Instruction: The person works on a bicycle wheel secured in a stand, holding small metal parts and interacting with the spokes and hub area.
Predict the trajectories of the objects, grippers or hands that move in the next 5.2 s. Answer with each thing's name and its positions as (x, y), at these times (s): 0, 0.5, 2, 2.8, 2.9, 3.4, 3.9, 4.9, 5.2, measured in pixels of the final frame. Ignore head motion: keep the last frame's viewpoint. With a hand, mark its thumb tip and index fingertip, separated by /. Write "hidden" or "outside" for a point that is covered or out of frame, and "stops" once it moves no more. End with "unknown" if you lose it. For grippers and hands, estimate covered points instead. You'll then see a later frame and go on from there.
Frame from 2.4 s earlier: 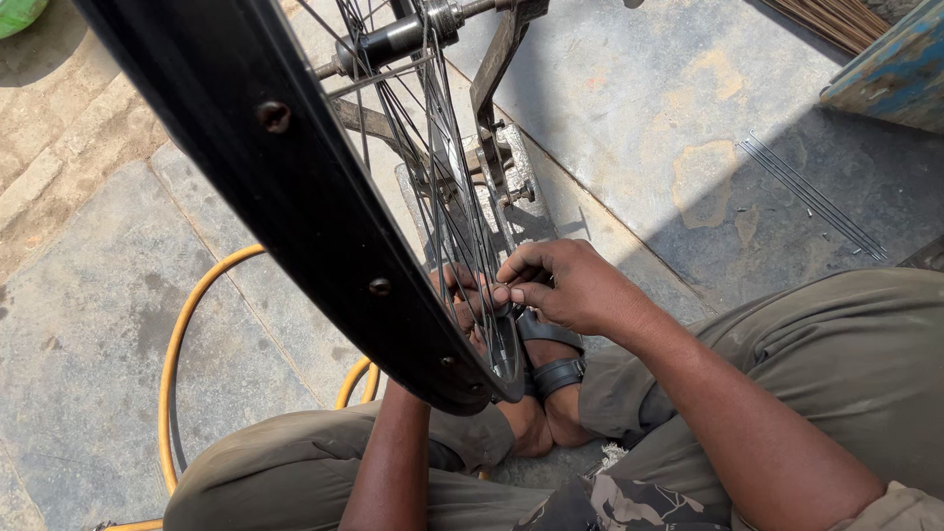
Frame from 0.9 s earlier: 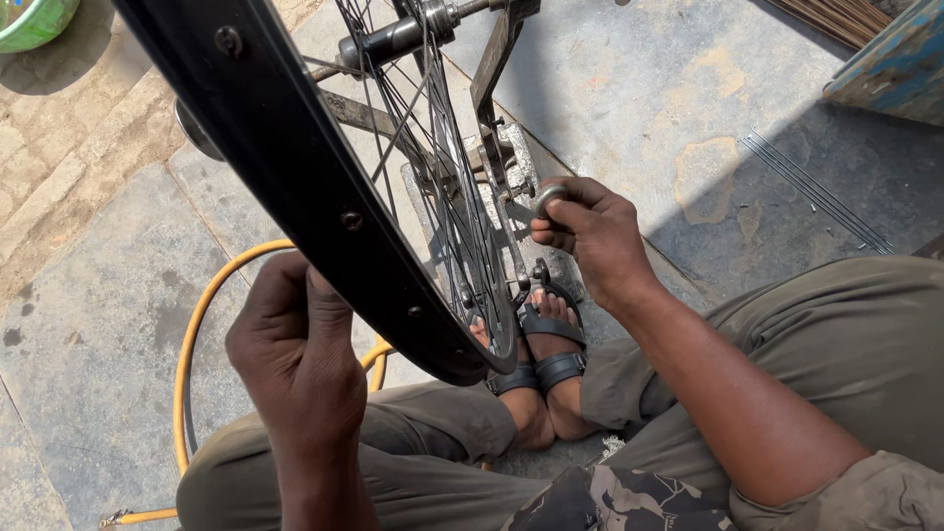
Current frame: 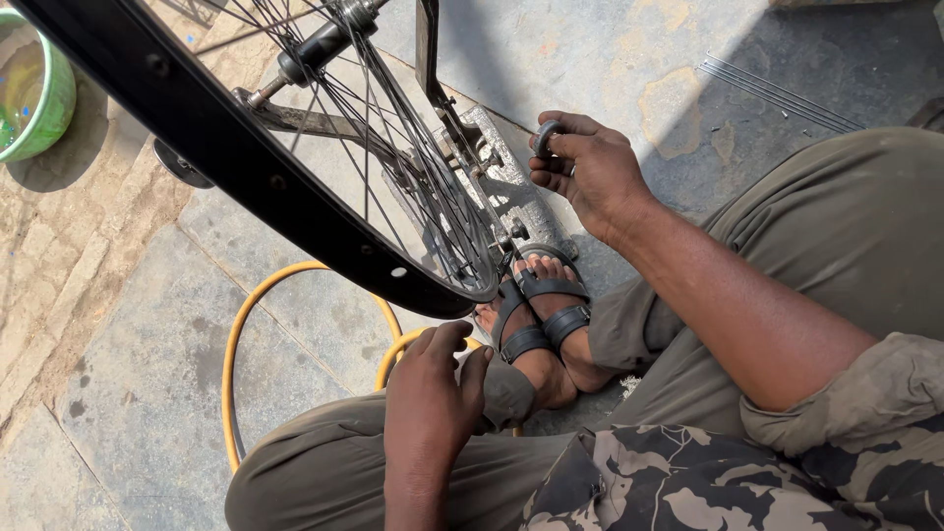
round metal spoke wrench: (547, 140) (560, 135) (560, 140) (550, 168) (548, 171) (543, 186) (541, 184) (547, 182) (545, 175)
left hand: (483, 349)/(465, 330) (410, 330)/(388, 316) (369, 315)/(355, 299) (463, 322)/(444, 306) (463, 320)/(445, 310) (429, 314)/(416, 312) (485, 342)/(466, 322) (325, 321)/(325, 293) (329, 320)/(321, 291)
right hand: (554, 140)/(542, 122) (545, 133)/(544, 125) (546, 145)/(545, 127) (508, 218)/(553, 250) (513, 234)/(529, 238) (510, 201)/(513, 198) (506, 191)/(510, 190) (547, 176)/(542, 156) (541, 172)/(539, 160)

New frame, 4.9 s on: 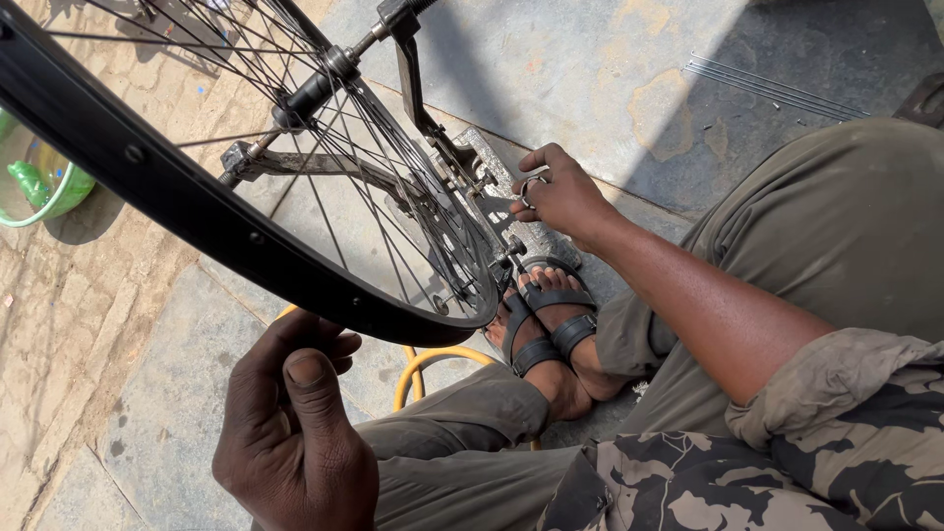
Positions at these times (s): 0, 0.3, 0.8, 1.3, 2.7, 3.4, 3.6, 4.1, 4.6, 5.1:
black spoked bicycle wheel: (280, 162) (281, 162) (276, 164) (270, 162) (298, 165) (434, 104) (431, 105) (372, 165) (390, 147) (383, 155)
round metal spoke wrench: (533, 190) (530, 184) (528, 186) (526, 184) (520, 188) (485, 186) (473, 187) (511, 238) (515, 300) (499, 304)
left hand: (308, 342)/(311, 315) (311, 341)/(306, 314) (393, 335)/(378, 325) (434, 349)/(425, 336) (376, 315)/(365, 304) (295, 306)/(296, 306) (296, 309)/(297, 307) (304, 310)/(307, 308) (312, 311)/(316, 310) (312, 311)/(313, 309)
right hand: (532, 184)/(526, 166) (525, 181)/(522, 170) (521, 182)/(521, 173) (517, 185)/(516, 177) (513, 187)/(513, 177) (473, 185)/(476, 170) (461, 183)/(463, 172) (455, 201)/(495, 218) (484, 328)/(479, 281) (464, 330)/(464, 292)

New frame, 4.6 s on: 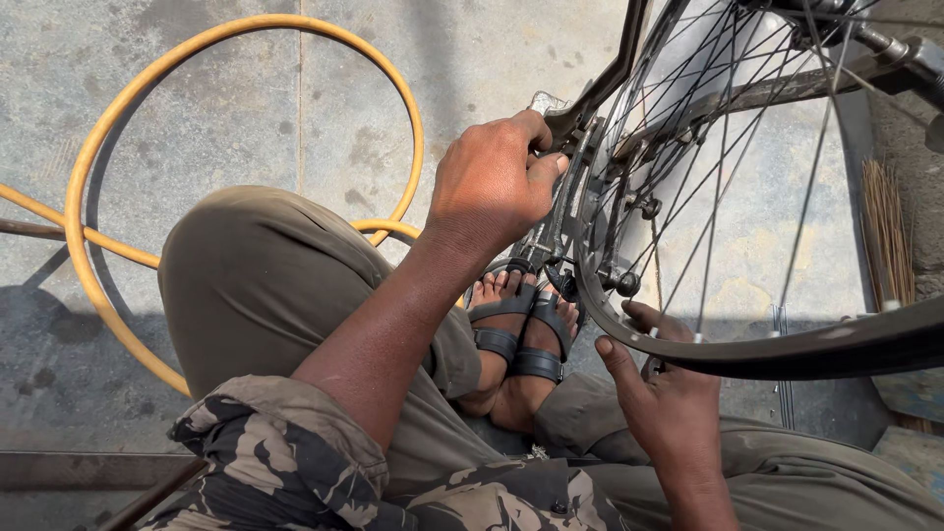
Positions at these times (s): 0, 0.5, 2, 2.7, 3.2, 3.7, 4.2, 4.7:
black spoked bicycle wheel: (760, 184) (762, 186) (766, 179) (768, 174) (759, 164) (757, 166) (755, 161) (796, 103)
round metal spoke wrench: (653, 364) (652, 356) (761, 395) (696, 375) (688, 372) (717, 381) (840, 359) outside
left hand: (559, 159)/(540, 153) (555, 158)/(539, 148) (556, 156)/(537, 154) (552, 157)/(534, 154) (550, 171)/(538, 171) (604, 367)/(558, 287) (609, 365)/(572, 283) (605, 381)/(577, 278)
right hand: (601, 343)/(630, 311) (597, 329)/(619, 304) (737, 377)/(741, 349) (635, 348)/(649, 332) (630, 342)/(644, 328) (666, 347)/(680, 333) (785, 349)/(779, 359) outside

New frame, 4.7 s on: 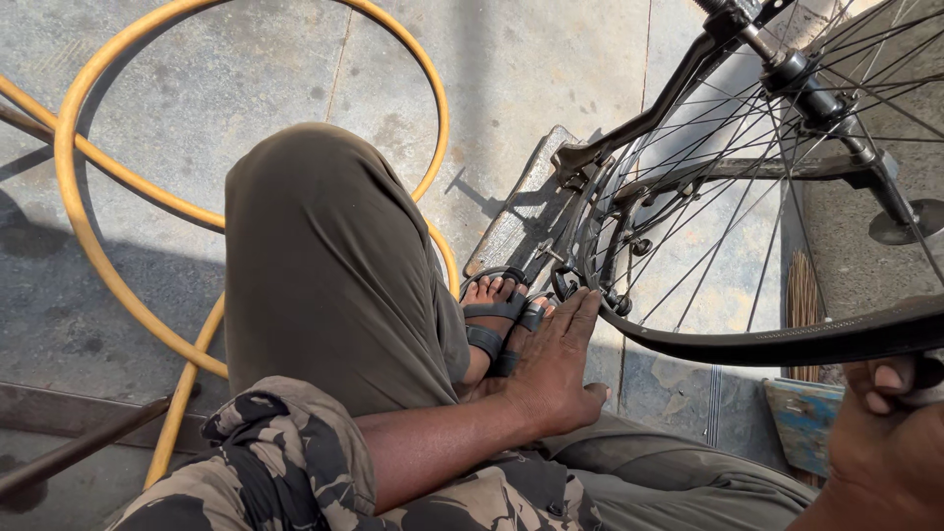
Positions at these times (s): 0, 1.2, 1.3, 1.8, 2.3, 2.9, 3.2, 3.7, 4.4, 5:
black spoked bicycle wheel: (789, 177) (709, 199) (691, 181) (645, 143) (626, 111) (590, 91) (596, 158) (560, 122) (572, 129) (599, 128)
round metal spoke wrench: (925, 378) (739, 368) (732, 365) (710, 345) (622, 293) (693, 306) (704, 311) (619, 286) (619, 292) (616, 295)
left hand: (603, 392)/(590, 293) (596, 352)/(591, 292) (598, 338)/(598, 292) (572, 319)/(566, 319) (627, 267)/(619, 262) (606, 270)/(614, 264) (595, 275)/(600, 267) (593, 287)/(595, 278) (593, 292)/(592, 280) (598, 296)/(595, 281)
right hand: outside/(913, 372) (791, 351)/(763, 352) (768, 356)/(757, 356) (722, 340)/(721, 337) (633, 286)/(621, 275) (690, 306)/(689, 280) (700, 307)/(699, 284) (618, 294)/(615, 277) (616, 301)/(615, 286) (615, 307)/(617, 290)

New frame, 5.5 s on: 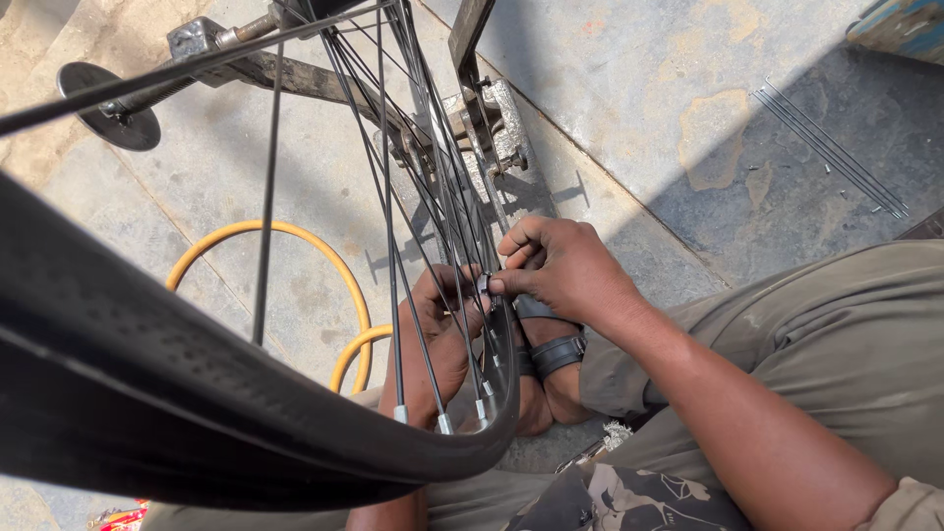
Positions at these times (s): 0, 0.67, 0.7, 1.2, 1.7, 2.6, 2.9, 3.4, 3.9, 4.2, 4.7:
black spoked bicycle wheel: (288, 273) (286, 276) (287, 274) (283, 239) (279, 230) (282, 225) (283, 222) (278, 228) (278, 214) (284, 210) (279, 217)
round metal spoke wrench: (485, 286) (485, 291) (485, 292) (485, 285) (508, 234) (500, 273) (493, 271) (489, 275) (487, 279) (495, 278) (497, 281)
left hand: (486, 299)/(477, 282) (499, 288)/(478, 287) (495, 286)/(478, 289) (450, 269)/(476, 289) (461, 257)/(455, 239) (474, 275)/(467, 274) (469, 267)/(477, 250) (500, 292)/(490, 242) (510, 277)/(478, 274) (485, 268)/(480, 276) (487, 291)/(483, 261)
right hand: (497, 282)/(511, 255) (506, 304)/(501, 275) (504, 311)/(500, 281) (493, 281)/(497, 271) (518, 238)/(510, 222) (495, 269)/(492, 257) (506, 265)/(496, 253) (511, 290)/(495, 257) (514, 305)/(498, 261) (499, 269)/(503, 263) (538, 219)/(545, 209)

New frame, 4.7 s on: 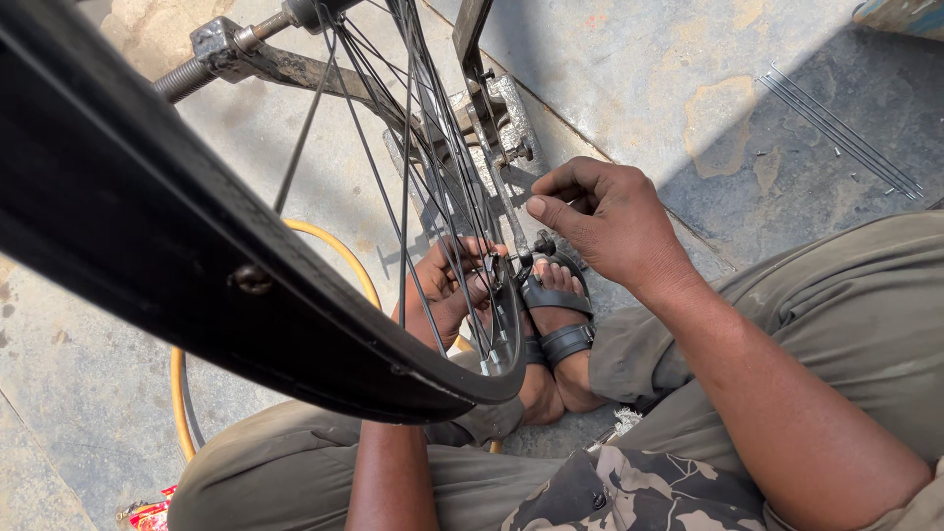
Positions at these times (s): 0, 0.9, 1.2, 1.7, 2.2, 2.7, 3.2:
black spoked bicycle wheel: (288, 214) (288, 216) (291, 205) (323, 174) (371, 154) (373, 159) (345, 223)
round metal spoke wrench: (497, 268) (491, 260) (490, 261) (482, 275) (491, 262) (553, 174) (565, 169)
left hand: (487, 278)/(483, 251) (484, 252)/(479, 256) (466, 241)/(465, 245) (453, 259)/(460, 248) (464, 272)/(463, 269) (479, 272)/(474, 263) (359, 322)/(323, 297)
right hand: (533, 206)/(541, 197) (495, 263)/(501, 244) (500, 272)/(505, 255) (494, 284)/(491, 258) (495, 262)/(493, 245) (564, 172)/(560, 153) (579, 165)/(573, 148)

